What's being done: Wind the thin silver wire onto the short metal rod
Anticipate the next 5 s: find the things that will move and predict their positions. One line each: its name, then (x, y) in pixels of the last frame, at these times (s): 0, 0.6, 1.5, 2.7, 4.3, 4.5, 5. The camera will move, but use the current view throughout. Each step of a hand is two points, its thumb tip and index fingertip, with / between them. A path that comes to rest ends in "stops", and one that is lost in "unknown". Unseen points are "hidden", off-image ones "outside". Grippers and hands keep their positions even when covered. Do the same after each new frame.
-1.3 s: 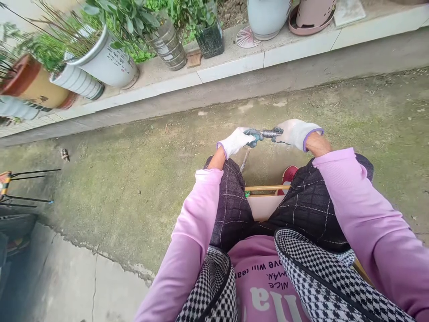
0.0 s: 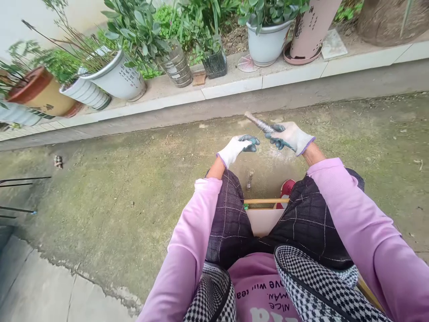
short rod wound with silver wire: (266, 128) (267, 136) (264, 146) (261, 131) (262, 145) (264, 138) (262, 132)
small thin stick with wire remnant: (250, 180) (250, 174) (245, 179) (250, 169) (246, 177) (250, 171) (255, 180)
left hand: (255, 141)/(255, 141) (252, 138)/(252, 138) (252, 144)/(255, 142) (256, 142)/(258, 140) (253, 152)/(253, 150) (257, 145)/(255, 143) (253, 147)/(255, 148)
right hand: (260, 136)/(266, 135) (271, 144)/(272, 143) (267, 154)/(273, 151) (267, 142)/(269, 142) (264, 153)/(269, 151) (266, 145)/(268, 144) (253, 144)/(262, 141)

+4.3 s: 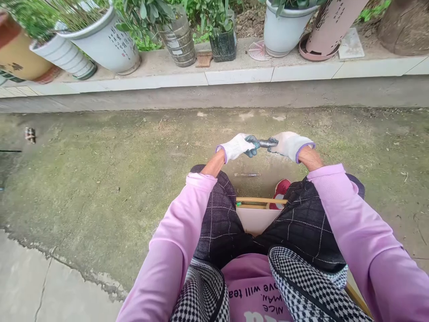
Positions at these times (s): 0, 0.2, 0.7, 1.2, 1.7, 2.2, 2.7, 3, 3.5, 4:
short rod wound with silver wire: (267, 143) (268, 136) (270, 130) (269, 154) (267, 130) (268, 158) (268, 138) (272, 122) (285, 115) (301, 111)
small thin stick with wire remnant: (247, 175) (251, 170) (256, 179) (249, 164) (252, 165) (252, 170) (254, 169) (259, 167) (254, 164) (252, 164)
left hand: (256, 150)/(258, 148) (262, 143)/(260, 141) (257, 144)/(260, 146) (254, 151)/(254, 150) (258, 140)/(260, 140) (253, 150)/(255, 149) (262, 152)/(264, 147) (256, 143)/(262, 140) (252, 135)/(258, 136) (248, 139)/(252, 134)
right hand: (267, 152)/(272, 150) (269, 144)/(272, 143) (259, 142)/(269, 139) (276, 162)/(279, 160) (256, 138)/(268, 137) (271, 166)/(274, 164) (263, 149)/(272, 144) (259, 132)/(268, 130) (270, 121)/(277, 122) (286, 103)/(291, 113)

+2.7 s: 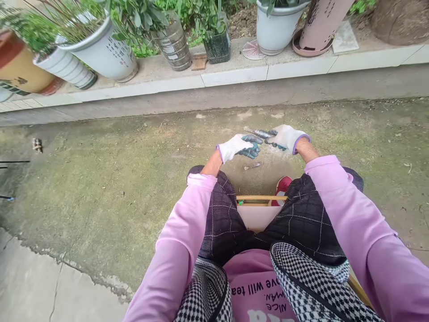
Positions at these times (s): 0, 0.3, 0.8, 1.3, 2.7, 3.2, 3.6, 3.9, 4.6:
short rod wound with silver wire: (265, 135) (268, 119) (281, 112) (297, 107) (313, 97) (322, 90) (321, 91) (327, 91) (305, 98)
left hand: (260, 150)/(262, 144) (253, 141)/(259, 137) (249, 133)/(256, 133) (246, 137)/(249, 132) (268, 139)/(270, 136) (278, 145)/(278, 140) (274, 144)/(275, 138) (266, 134)/(261, 129) (266, 125)/(261, 123)
right hand: (261, 146)/(270, 141) (255, 129)/(265, 127) (266, 118)/(273, 118) (281, 100)/(287, 109) (303, 91)/(300, 102) (308, 91)/(307, 103) (308, 87)/(310, 96) (314, 87)/(315, 95) (294, 99)/(295, 106)

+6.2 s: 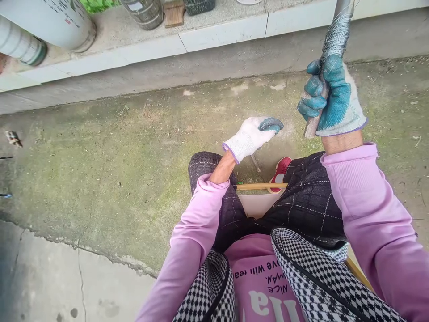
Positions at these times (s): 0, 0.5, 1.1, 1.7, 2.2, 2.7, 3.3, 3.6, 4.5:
short rod wound with silver wire: (331, 57) (330, 59) (288, 73) (313, 73) (317, 79) (342, 71) (339, 69) (330, 64) (317, 74)
small thin stick with wire remnant: (255, 161) (256, 159) (256, 159) (259, 158) (253, 157) (254, 160) (256, 160) (251, 162) (240, 165)
left hand: (275, 130)/(279, 129) (269, 120)/(268, 118) (263, 117)/(259, 116) (266, 128)/(267, 122) (255, 109)/(251, 111) (254, 131)/(256, 122) (252, 114)/(249, 116) (241, 99)/(237, 108) (232, 115)/(227, 120)
right hand: (317, 59)/(314, 68) (316, 61)/(311, 71) (261, 84)/(265, 92) (301, 68)/(307, 67) (293, 79)/(309, 79) (326, 70)/(334, 72) (313, 73)/(327, 72) (300, 82)/(311, 76) (292, 85)/(307, 81)

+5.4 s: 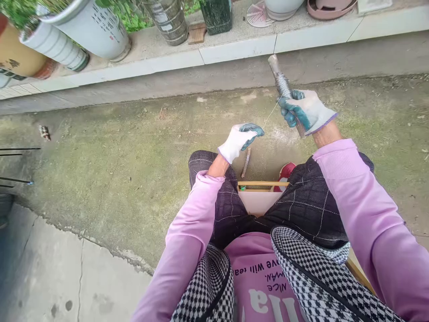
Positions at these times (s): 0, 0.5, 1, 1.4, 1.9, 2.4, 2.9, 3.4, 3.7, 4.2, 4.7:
short rod wound with silver wire: (286, 95) (271, 131) (269, 135) (272, 112) (275, 112) (284, 109) (279, 110) (286, 104) (291, 106) (293, 102) (289, 106)
right hand: (270, 106)/(279, 106) (269, 148)/(267, 138) unknown

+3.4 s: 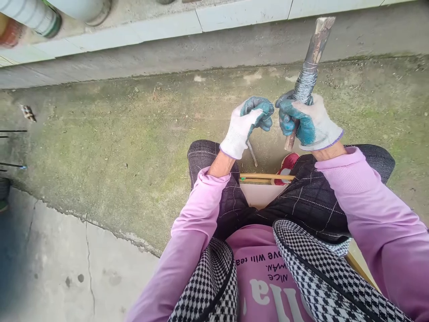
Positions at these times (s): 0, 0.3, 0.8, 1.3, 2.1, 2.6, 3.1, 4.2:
short rod wound with silver wire: (305, 87) (312, 89) (315, 83) (309, 89) (309, 97) (307, 91) (317, 92) (307, 92)
left hand: (273, 103)/(266, 107) (271, 96)/(266, 107) (276, 105)/(266, 108) (269, 114)/(271, 94) (277, 131)/(268, 132) (281, 121)/(270, 122) (277, 125)/(272, 126) (259, 103)/(256, 115)
right hand: (268, 105)/(276, 102) (272, 114)/(275, 103) (276, 98)/(288, 104) (275, 106)/(289, 110) (275, 129)/(293, 128) (274, 118)/(290, 122) (278, 122)/(283, 116) (273, 112)/(292, 115)

